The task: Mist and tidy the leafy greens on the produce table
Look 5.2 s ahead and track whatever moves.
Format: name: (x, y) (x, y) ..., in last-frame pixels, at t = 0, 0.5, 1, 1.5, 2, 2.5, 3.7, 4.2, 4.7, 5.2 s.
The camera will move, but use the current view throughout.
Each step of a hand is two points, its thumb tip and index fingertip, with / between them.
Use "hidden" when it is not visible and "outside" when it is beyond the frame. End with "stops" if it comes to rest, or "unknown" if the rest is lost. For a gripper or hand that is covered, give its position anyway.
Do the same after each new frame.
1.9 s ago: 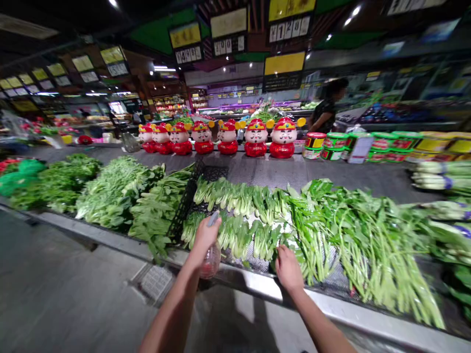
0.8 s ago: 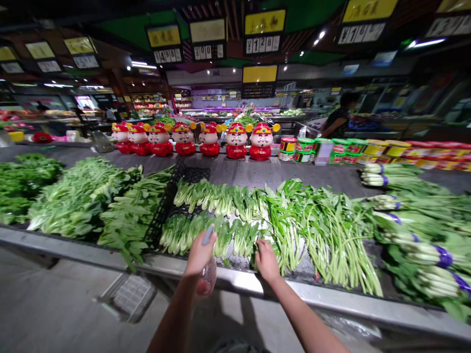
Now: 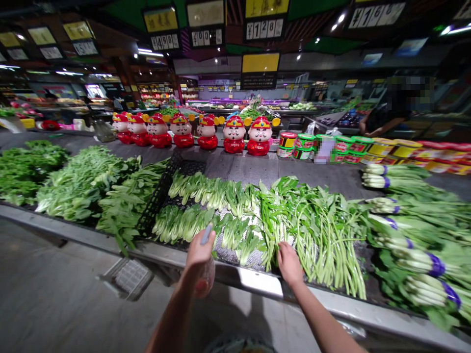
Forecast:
clear pink spray bottle with grey nozzle: (205, 272) (215, 278) (224, 283) (236, 278) (244, 270) (263, 272) (284, 279) (297, 283) (298, 287) (311, 288)
left hand: (215, 231)/(214, 230) (225, 236)/(224, 235) (234, 240)/(232, 237) (247, 236)/(245, 230) (254, 228)/(252, 235) (273, 228)/(268, 226) (296, 234)/(284, 228) (308, 240)/(297, 236) (306, 243)/(301, 241) (322, 244)/(314, 240)
right hand: (280, 250)/(276, 244) (281, 252)/(275, 246) (281, 253)/(275, 247) (286, 253)/(279, 245) (311, 259)/(305, 254) (314, 260)/(308, 251) (343, 265)/(334, 256) (347, 268)/(338, 259) stops

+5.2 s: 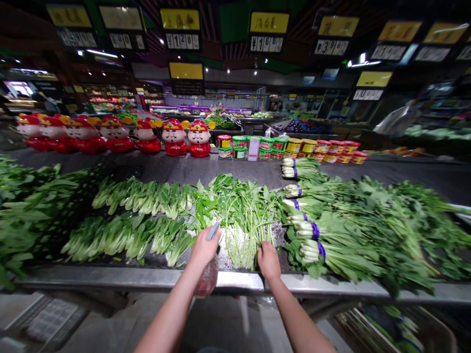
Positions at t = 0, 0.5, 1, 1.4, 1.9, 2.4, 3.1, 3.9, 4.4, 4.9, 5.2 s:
clear pink spray bottle with grey nozzle: (207, 272) (216, 272) (218, 270) (224, 276) (215, 271) (194, 272) (184, 294) (170, 324) (192, 318) (219, 291) (232, 274)
left hand: (221, 229)/(221, 228) (231, 229)/(231, 236) (234, 228)/(234, 230) (242, 235)/(243, 241) (231, 231)/(231, 236) (207, 228)/(209, 228) unknown
right hand: (262, 249)/(259, 243) (263, 248)/(259, 242) (263, 248)/(259, 242) (264, 249)/(259, 242) (263, 249)/(260, 243) (263, 249)/(260, 243) (263, 249)/(261, 244) (262, 249)/(261, 244) (271, 247)/(268, 241) (283, 246)/(280, 239) (283, 248)/(280, 242)

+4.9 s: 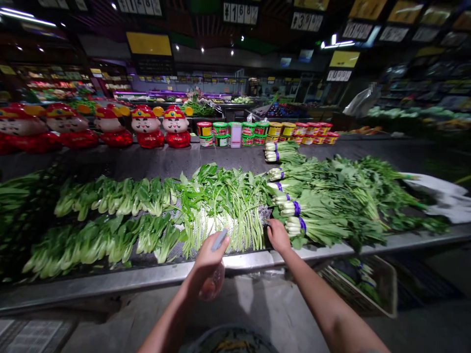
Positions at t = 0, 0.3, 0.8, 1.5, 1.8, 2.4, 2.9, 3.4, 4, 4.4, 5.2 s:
clear pink spray bottle with grey nozzle: (212, 277) (223, 260) (222, 253) (231, 256) (233, 265) (226, 293) (225, 300) (215, 304) (202, 309) (196, 307) (196, 275)
left hand: (229, 236)/(229, 242) (238, 221)/(238, 224) (236, 213)/(236, 218) (246, 218)/(246, 225) (250, 227)/(249, 233) (247, 255)/(247, 259) (249, 262)/(249, 265) unknown

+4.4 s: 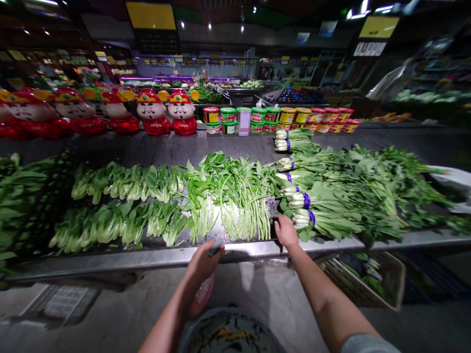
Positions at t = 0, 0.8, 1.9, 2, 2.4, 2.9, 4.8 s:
clear pink spray bottle with grey nozzle: (202, 289) (202, 261) (188, 258) (185, 261) (181, 262) (152, 271) (138, 289)
left hand: (223, 246)/(218, 256) (219, 220)/(221, 224) (199, 214)/(201, 214) (196, 216)/(199, 217) (193, 218)/(195, 222) (165, 220)/(170, 224) (162, 238)/(168, 238)
right hand: (277, 221)/(275, 216) (270, 219)/(265, 213) (231, 223)/(227, 216) (231, 223)/(227, 217) (232, 225)/(228, 218) (231, 225)/(227, 220) (226, 225)/(227, 220)

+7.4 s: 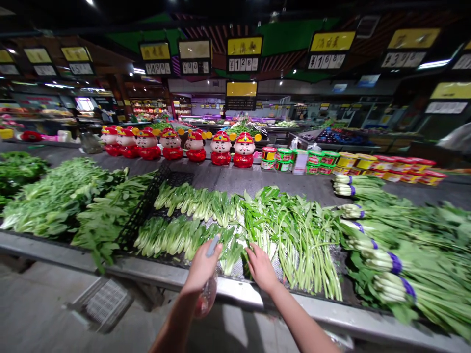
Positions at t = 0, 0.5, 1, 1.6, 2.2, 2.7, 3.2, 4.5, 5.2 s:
clear pink spray bottle with grey nozzle: (205, 290) (197, 304) (194, 324) (189, 310) (188, 286) (190, 268) (177, 260) (152, 295) (153, 309)
left hand: (221, 243)/(221, 241) (216, 254)/(218, 255) (218, 272)/(218, 276) (207, 265)/(209, 266) (203, 244)/(207, 243) (206, 228)/(206, 236) (194, 222)/(195, 228) (175, 256)/(181, 254) (182, 265)/(179, 276)
right hand: (251, 260)/(245, 249) (247, 260)/(245, 252) (247, 261)/(246, 253) (246, 261)/(245, 253) (247, 261)/(245, 254) (247, 260)/(245, 254) (247, 260)/(246, 254) (220, 253)/(222, 245) (222, 255)/(222, 247)

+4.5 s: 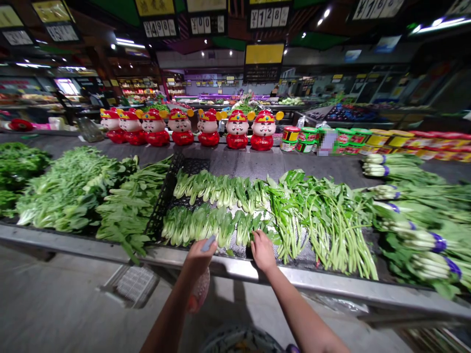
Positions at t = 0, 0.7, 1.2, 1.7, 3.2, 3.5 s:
clear pink spray bottle with grey nozzle: (199, 285) (207, 301) (197, 295) (189, 289) (186, 235) (184, 231)
left hand: (213, 247)/(217, 244) (225, 255)/(224, 267) unknown
right hand: (254, 240)/(252, 232) (255, 241)/(252, 234) (255, 242)/(252, 234) (254, 243)/(251, 235) (234, 238)/(230, 229) (229, 238)/(227, 230)

